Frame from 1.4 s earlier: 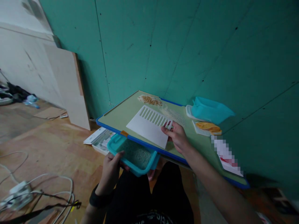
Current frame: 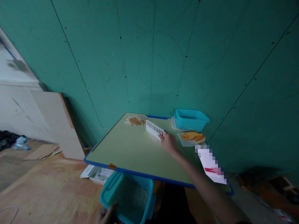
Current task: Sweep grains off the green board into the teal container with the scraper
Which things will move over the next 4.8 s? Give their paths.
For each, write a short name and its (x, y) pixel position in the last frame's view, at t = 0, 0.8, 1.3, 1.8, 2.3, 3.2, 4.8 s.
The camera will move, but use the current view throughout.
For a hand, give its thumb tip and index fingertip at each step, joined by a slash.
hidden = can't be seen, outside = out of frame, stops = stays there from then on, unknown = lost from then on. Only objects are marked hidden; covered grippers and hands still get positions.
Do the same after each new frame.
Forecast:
white slotted plastic scraper: (155, 131) (142, 138) (166, 141) (167, 142) (153, 145) (172, 152) (157, 155)
teal container with side latches: hidden hidden (127, 196) (141, 202) (140, 203) (139, 205) (140, 187)
right hand: (161, 135)/(161, 136) (151, 142)/(151, 144) (174, 147)/(173, 147) (180, 151)/(179, 151) (163, 152)/(163, 153) (182, 155)/(183, 153) (166, 156)/(167, 154)

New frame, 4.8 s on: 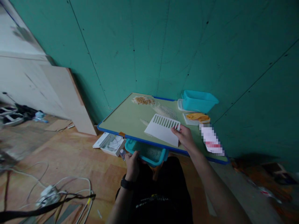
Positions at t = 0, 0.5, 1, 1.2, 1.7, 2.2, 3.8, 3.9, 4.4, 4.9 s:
white slotted plastic scraper: (163, 129) (162, 131) (162, 131) (163, 130) (161, 130) (153, 131) (169, 125) (166, 124) (151, 123) (145, 129)
teal container with side latches: (146, 151) (146, 153) (144, 153) (143, 153) (139, 150) (138, 150) (137, 153) stops
right hand: (171, 129)/(171, 129) (170, 129)/(170, 129) (170, 129)/(170, 129) (170, 129)/(170, 129) (169, 128)/(170, 128) (161, 129)/(162, 128) (176, 125)/(177, 124) (173, 124)/(175, 123) (159, 122)/(161, 123) (152, 127)/(155, 128)

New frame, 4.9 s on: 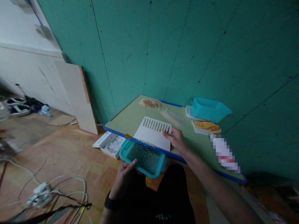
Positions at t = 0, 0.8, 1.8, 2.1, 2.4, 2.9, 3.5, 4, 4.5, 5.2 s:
white slotted plastic scraper: (153, 133) (171, 118) (155, 127) (152, 132) (151, 132) (173, 129) (156, 133) (155, 136) (165, 133) (199, 135)
right hand: (162, 132)/(164, 133) (177, 120)/(179, 119) (163, 127)/(165, 128) (161, 131)/(163, 132) (160, 132)/(162, 132) (181, 129)/(182, 129) (164, 133)/(167, 134) (164, 135)/(166, 135) (175, 134)/(176, 133) (207, 142)/(207, 146)

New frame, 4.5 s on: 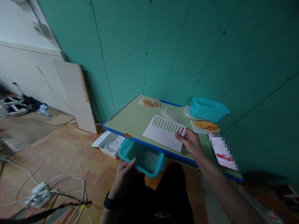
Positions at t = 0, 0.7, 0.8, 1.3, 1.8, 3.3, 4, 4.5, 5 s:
white slotted plastic scraper: (164, 133) (198, 135) (195, 131) (182, 120) (172, 113) (165, 109) (160, 109) (158, 110) (153, 121)
right hand: (175, 133)/(175, 132) (206, 141)/(206, 145) (201, 137)/(202, 142) (189, 125)/(189, 128) (177, 116)/(178, 117) (170, 113)/(170, 115) (165, 113)/(166, 115) (163, 114)/(164, 115) (161, 124)/(160, 124)

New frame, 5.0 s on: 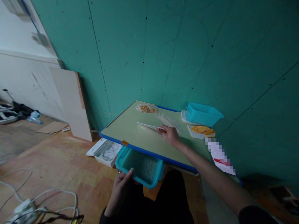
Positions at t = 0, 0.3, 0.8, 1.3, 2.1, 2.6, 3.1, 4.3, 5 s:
white slotted plastic scraper: (150, 127) (150, 126) (143, 127) (190, 139) (165, 135) (146, 129) (142, 130) (195, 149) (168, 146)
right hand: (159, 130)/(157, 130) (159, 128)/(158, 127) (151, 129)/(151, 129) (199, 144)/(197, 143) (173, 137)/(174, 141) (154, 132)/(156, 135) (152, 133)/(153, 135) (204, 154)/(202, 146) (177, 146)/(175, 142)

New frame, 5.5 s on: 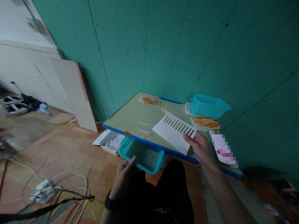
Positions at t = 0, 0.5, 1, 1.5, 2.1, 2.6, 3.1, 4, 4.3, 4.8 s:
white slotted plastic scraper: (174, 132) (164, 130) (159, 131) (155, 123) (149, 129) (161, 127) (194, 132) (155, 127) (149, 128) (148, 128)
left hand: (136, 157)/(139, 169) (134, 156)/(137, 168) (132, 156)/(136, 170) (130, 155)/(135, 167) (130, 155)/(134, 167) (129, 156)/(134, 167) (131, 156)/(133, 167) (134, 156)/(138, 168) stops
right hand: (183, 134)/(182, 130) (171, 131)/(172, 129) (167, 131)/(168, 129) (161, 123)/(163, 122) (157, 129)/(158, 128) (170, 128)/(171, 126) (202, 135)/(203, 131) (162, 127)/(164, 126) (156, 128)/(158, 127) (155, 128)/(157, 127)

